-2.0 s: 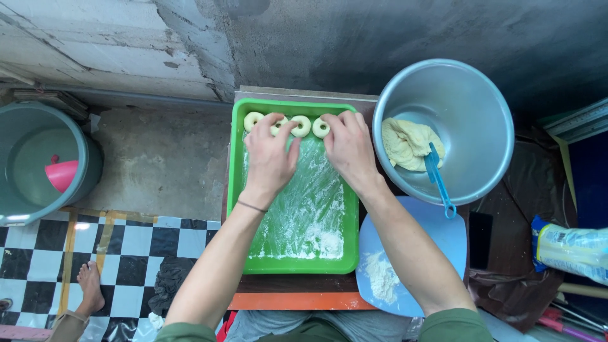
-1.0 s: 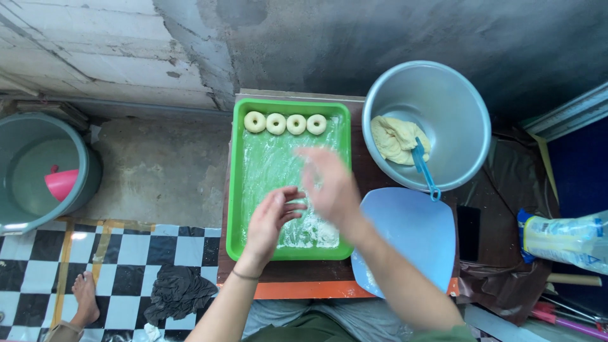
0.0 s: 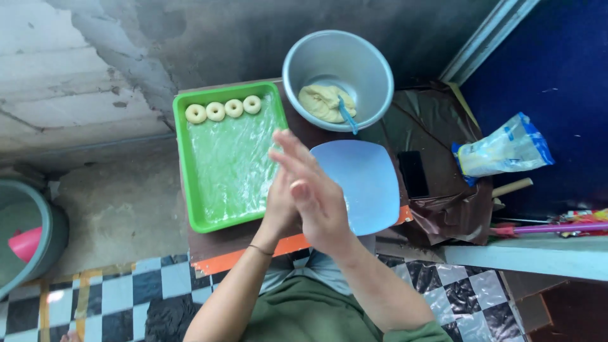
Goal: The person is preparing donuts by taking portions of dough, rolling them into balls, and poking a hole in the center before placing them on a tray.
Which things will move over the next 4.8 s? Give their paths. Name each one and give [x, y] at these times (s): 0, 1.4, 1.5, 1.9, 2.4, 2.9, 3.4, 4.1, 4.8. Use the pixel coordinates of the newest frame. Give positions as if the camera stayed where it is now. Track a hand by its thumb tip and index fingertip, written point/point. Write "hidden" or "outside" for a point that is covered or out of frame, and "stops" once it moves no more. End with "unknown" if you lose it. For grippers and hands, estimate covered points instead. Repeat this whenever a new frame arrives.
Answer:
blue plastic spatula: [347, 115] [347, 115] [347, 115] [357, 97] [386, 64] [381, 66] [389, 64] [383, 66] [371, 69]
large silver mixing bowl: [338, 81] [338, 81] [338, 81] [338, 81] [352, 71] [345, 69] [348, 73] [352, 68] [353, 74]
large lump of dough: [326, 103] [326, 103] [326, 103] [326, 103] [345, 104] [353, 63] [350, 98] [339, 94] [338, 101]
left hand: [291, 172]/[287, 147] [320, 135]/[334, 133] [302, 110]/[310, 118] [333, 77]/[341, 60] [339, 106]/[333, 86] [356, 47]/[352, 48] [347, 90]/[346, 83] [321, 111]/[318, 72] [327, 105]/[311, 91]
right hand: [299, 184]/[285, 142] [354, 154]/[351, 132] [373, 124]/[381, 100] [369, 111]/[362, 101] [386, 92]/[388, 75] [382, 97]/[391, 75] [391, 91]/[402, 68] [388, 94]/[395, 69] [380, 97]/[377, 80]

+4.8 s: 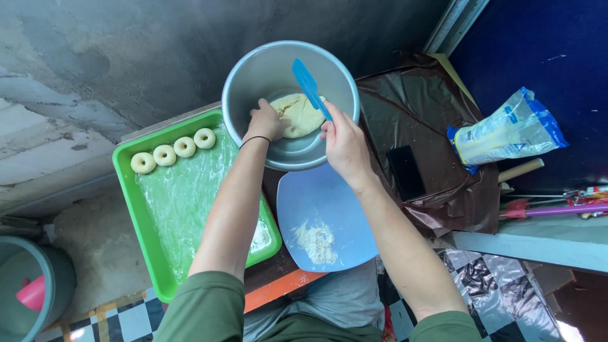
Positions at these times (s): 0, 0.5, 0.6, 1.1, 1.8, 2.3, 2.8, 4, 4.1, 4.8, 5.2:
blue plastic spatula: [312, 92] [311, 99] [312, 95] [289, 63] [260, 72] [262, 71] [329, 53] [262, 130] [285, 106] [310, 133] [310, 133]
large silver mixing bowl: [291, 105] [280, 109] [279, 110] [284, 110] stops
large lump of dough: [298, 115] [291, 118] [291, 117] [284, 120] [291, 133] [293, 136] [288, 127] [269, 128] stops
small dough ball: hidden hidden hidden [287, 89] [292, 107] [293, 102] [289, 87] [280, 65] [286, 66] hidden hidden
left hand: [286, 123]/[266, 110] [265, 118]/[263, 107] [268, 110]/[275, 97] [287, 103]/[283, 70] [309, 122]/[291, 80] [310, 115]/[302, 105] [297, 107]/[287, 92] [282, 77]/[282, 60] [292, 78]/[286, 57] [311, 174]/[328, 157] [337, 223]/[351, 191]
right hand: [330, 123]/[322, 102] [331, 131]/[321, 111] [330, 128]/[321, 107] [276, 111]/[289, 97] [273, 111]/[290, 95] [289, 105]/[286, 92] [328, 93]/[313, 89] [259, 136]/[253, 138] [264, 125]/[257, 127] [294, 173]/[289, 124] [335, 240]/[344, 175]

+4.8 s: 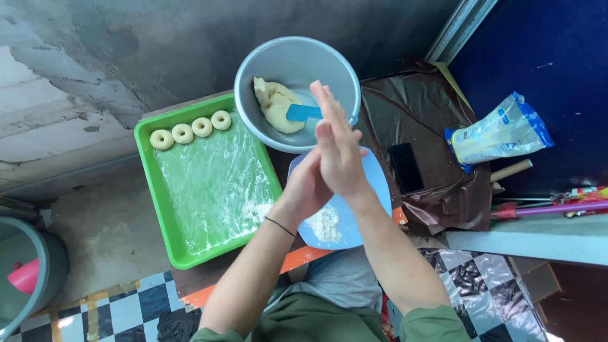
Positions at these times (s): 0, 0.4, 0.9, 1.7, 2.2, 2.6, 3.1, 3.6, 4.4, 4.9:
small dough ball: hidden hidden hidden [350, 207] [345, 213] [340, 218] [333, 225] hidden hidden hidden
left hand: [322, 149]/[338, 135] [347, 187]/[359, 162] [352, 214]/[366, 198] [344, 201]/[351, 190] [330, 217]/[363, 189] [351, 225]/[374, 207] [331, 196]/[348, 177] [333, 188]/[350, 175] [336, 191]/[352, 184] [327, 199]/[348, 175]
right hand: [313, 132]/[310, 90] [346, 195]/[357, 140] [350, 236]/[365, 183] [381, 170]/[354, 167] [309, 234]/[319, 175] [353, 226]/[354, 176] [334, 241]/[344, 187] [339, 187]/[348, 157] [325, 199]/[322, 162] [324, 249]/[333, 184]

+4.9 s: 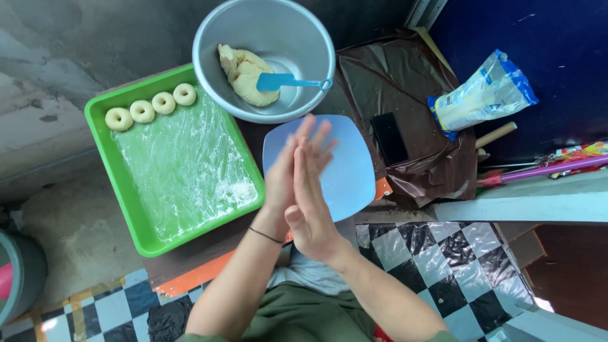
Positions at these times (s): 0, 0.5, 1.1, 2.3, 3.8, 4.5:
left hand: [297, 158]/[319, 134] [307, 152]/[328, 137] [302, 146]/[317, 148] [303, 144]/[333, 129] [287, 136]/[308, 114] [332, 170]/[353, 152]
right hand: [291, 205]/[298, 138] [309, 165]/[325, 125] [347, 126]/[321, 120] [312, 170]/[329, 116] [300, 181]/[308, 120] [336, 172]/[350, 112]

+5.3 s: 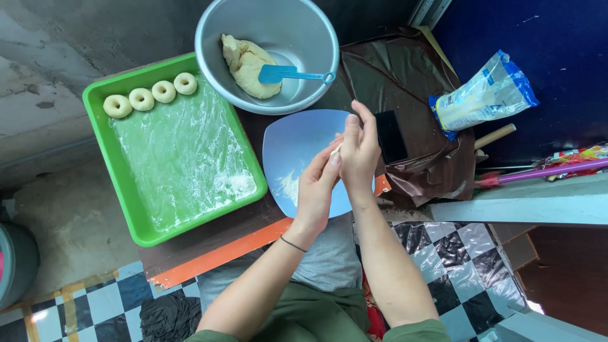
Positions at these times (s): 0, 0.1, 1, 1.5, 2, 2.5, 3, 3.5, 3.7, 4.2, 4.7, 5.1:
small dough ball: [336, 155] [337, 164] hidden hidden [339, 161] [326, 187] [324, 184] [322, 181] [321, 180] [316, 215] hidden hidden
left hand: [334, 157]/[340, 143] [323, 148]/[332, 149] [319, 159]/[339, 125] [308, 153]/[333, 136] [332, 163]/[338, 145] [331, 171]/[335, 134] [291, 181]/[326, 130] [304, 165]/[333, 151] [317, 184]/[329, 163] [300, 181]/[331, 172] [301, 230]/[338, 202] [284, 226]/[337, 195]
right hand: [352, 119]/[349, 103] [360, 121]/[337, 109] [305, 172]/[323, 120] [306, 182]/[321, 129] [360, 115]/[354, 99] [339, 153]/[334, 110] [290, 218]/[300, 141] [305, 193]/[317, 142] [329, 148]/[341, 116] [331, 185]/[321, 144] [295, 269]/[299, 185] [275, 285]/[284, 203]

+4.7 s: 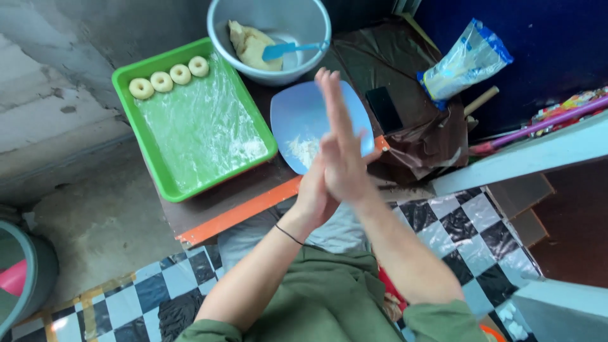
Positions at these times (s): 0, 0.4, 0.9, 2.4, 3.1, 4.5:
left hand: [316, 151]/[347, 132] [303, 138]/[346, 125] [293, 133]/[319, 127] [296, 108]/[318, 98] [294, 105]/[329, 101] [312, 115]/[341, 110]
right hand: [317, 150]/[316, 87] [300, 176]/[303, 113] [300, 158]/[300, 116] [291, 128]/[294, 90] [291, 132]/[302, 90] [315, 102]/[317, 62]

